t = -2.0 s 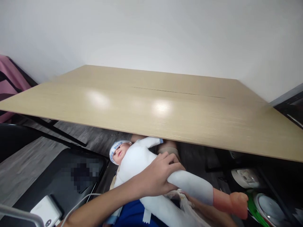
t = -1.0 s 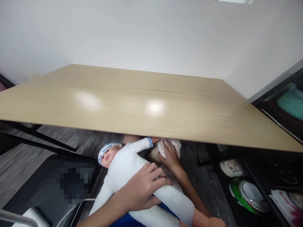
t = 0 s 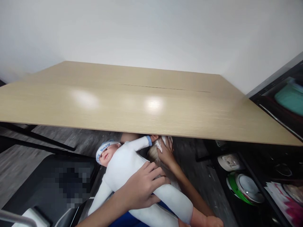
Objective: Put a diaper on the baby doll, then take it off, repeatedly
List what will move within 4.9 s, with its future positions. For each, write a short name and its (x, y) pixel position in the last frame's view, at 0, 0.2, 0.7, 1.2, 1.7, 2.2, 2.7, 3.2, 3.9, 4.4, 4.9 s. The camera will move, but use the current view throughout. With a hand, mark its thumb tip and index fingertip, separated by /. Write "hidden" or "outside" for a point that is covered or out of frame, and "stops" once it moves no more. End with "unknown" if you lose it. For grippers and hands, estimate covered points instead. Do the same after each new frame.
baby doll in white outfit: (130, 172) (129, 171) (131, 174) (127, 183) (142, 185) (155, 126) (155, 103) (153, 84) (153, 81) stops
white disposable diaper: (162, 151) (161, 151) (168, 154) stops
left hand: (162, 192)/(169, 182) (163, 192)/(169, 182) (166, 198)/(173, 184) (106, 196)/(99, 181) (113, 178)/(113, 161) (134, 115)/(133, 109) (135, 100)/(128, 98) (138, 84)/(130, 83) (134, 84)/(131, 77) (128, 85)/(127, 80) (156, 157)/(157, 159)
right hand: (159, 147)/(159, 137) (156, 145)/(157, 137) (150, 153)/(144, 142) (130, 156)/(128, 150) (163, 149)/(159, 141) (178, 119)/(182, 119) (174, 102)/(178, 105) (167, 86)/(172, 87) (170, 86)/(173, 83) (174, 90)/(180, 84) (180, 152)/(176, 152)

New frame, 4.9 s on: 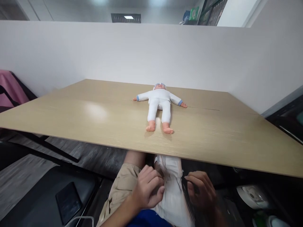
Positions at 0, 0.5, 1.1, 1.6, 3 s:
white disposable diaper: (169, 188) (168, 189) (161, 185) (157, 178) (154, 149)
left hand: (162, 185)/(162, 186) (169, 167)/(168, 178) (158, 186)/(161, 177) (155, 168)/(158, 165) (158, 125)/(167, 125)
right hand: (189, 179)/(185, 178) (175, 175)/(175, 177) (168, 190)/(168, 174) (173, 171)/(182, 163) (150, 145)/(152, 132)

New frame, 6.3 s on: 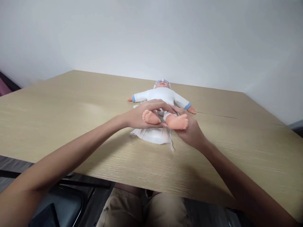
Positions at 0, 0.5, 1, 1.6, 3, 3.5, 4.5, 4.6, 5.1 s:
baby doll in white outfit: (161, 101) (160, 104) (160, 103) (161, 113) stops
white disposable diaper: (154, 134) (154, 134) (154, 134) (158, 113) (164, 122) stops
left hand: (167, 127)/(173, 116) (133, 131)/(149, 127) (136, 129)/(149, 129) (148, 110)/(146, 114) (173, 106)/(170, 106) (178, 120)/(176, 111) (177, 121)/(176, 109) (176, 121)/(176, 107) (177, 121)/(177, 104)
right hand: (172, 122)/(167, 107) (181, 132)/(170, 133) (162, 145)/(161, 129) (175, 118)/(171, 119) (183, 122)/(186, 123) (182, 123)/(188, 128) (177, 111)/(181, 116) (172, 110)/(177, 114) (173, 121)/(170, 110)

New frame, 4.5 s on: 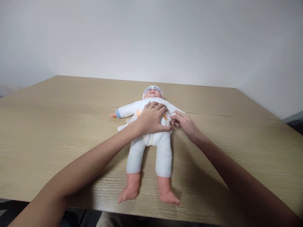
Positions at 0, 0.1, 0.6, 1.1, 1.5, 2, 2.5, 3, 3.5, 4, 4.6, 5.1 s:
white disposable diaper: (153, 134) (153, 134) (152, 134) (151, 126) (148, 126) (150, 127) (152, 128) (147, 128) (153, 127) stops
left hand: (171, 127)/(168, 113) (170, 127)/(168, 111) (170, 127)/(170, 107) (131, 117)/(131, 111) (129, 126)/(122, 127) (140, 109)/(136, 118) (142, 111)/(139, 113) (137, 117)/(136, 115) (150, 145)/(140, 142) (147, 139)/(144, 140) (145, 135)/(136, 129) (146, 132)/(144, 134)
right hand: (170, 116)/(174, 121) (164, 115)/(169, 118) (166, 128)/(161, 116) (167, 124)/(161, 115) (138, 118)/(138, 117) (139, 118)/(139, 104) (144, 112)/(140, 104) (150, 121)/(148, 115) (158, 143)/(161, 146) (155, 144)/(155, 142) (159, 136)/(166, 133) (156, 138)/(159, 140)

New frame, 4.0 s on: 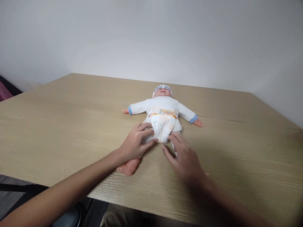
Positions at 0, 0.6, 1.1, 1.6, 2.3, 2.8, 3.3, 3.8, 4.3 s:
baby doll in white outfit: (163, 115) (163, 115) (163, 115) (163, 115) (163, 115) (162, 116) (163, 118) (187, 146) outside
white disposable diaper: (162, 126) (161, 128) (161, 127) (161, 127) (162, 127) (162, 126) (165, 130) (196, 158) outside
left hand: (157, 139)/(154, 140) (155, 135)/(146, 129) (156, 133)/(154, 134) (152, 126)/(150, 132) (152, 129)/(151, 132) (143, 113)/(141, 106) (147, 109)/(144, 102) (147, 137)/(139, 125) outside
right hand: (165, 145)/(165, 143) (170, 137)/(176, 135) (166, 139)/(168, 141) (167, 134)/(171, 140) (170, 139)/(171, 135) (183, 119)/(185, 112) (177, 113)/(180, 106) (192, 128)/(191, 111) outside

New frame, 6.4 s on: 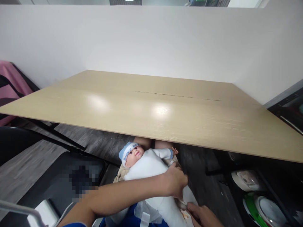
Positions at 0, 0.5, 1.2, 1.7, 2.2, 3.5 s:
baby doll in white outfit: (152, 176) (151, 177) (146, 182) (145, 181) (145, 180) (142, 191)
white disposable diaper: (182, 211) (182, 207) (174, 163) (167, 155) (167, 158) (169, 149)
right hand: (186, 208)/(188, 220) (182, 205)/(183, 208) (176, 170)/(184, 163) (164, 158)/(165, 146) (167, 153)/(169, 143) (149, 165)/(146, 161)

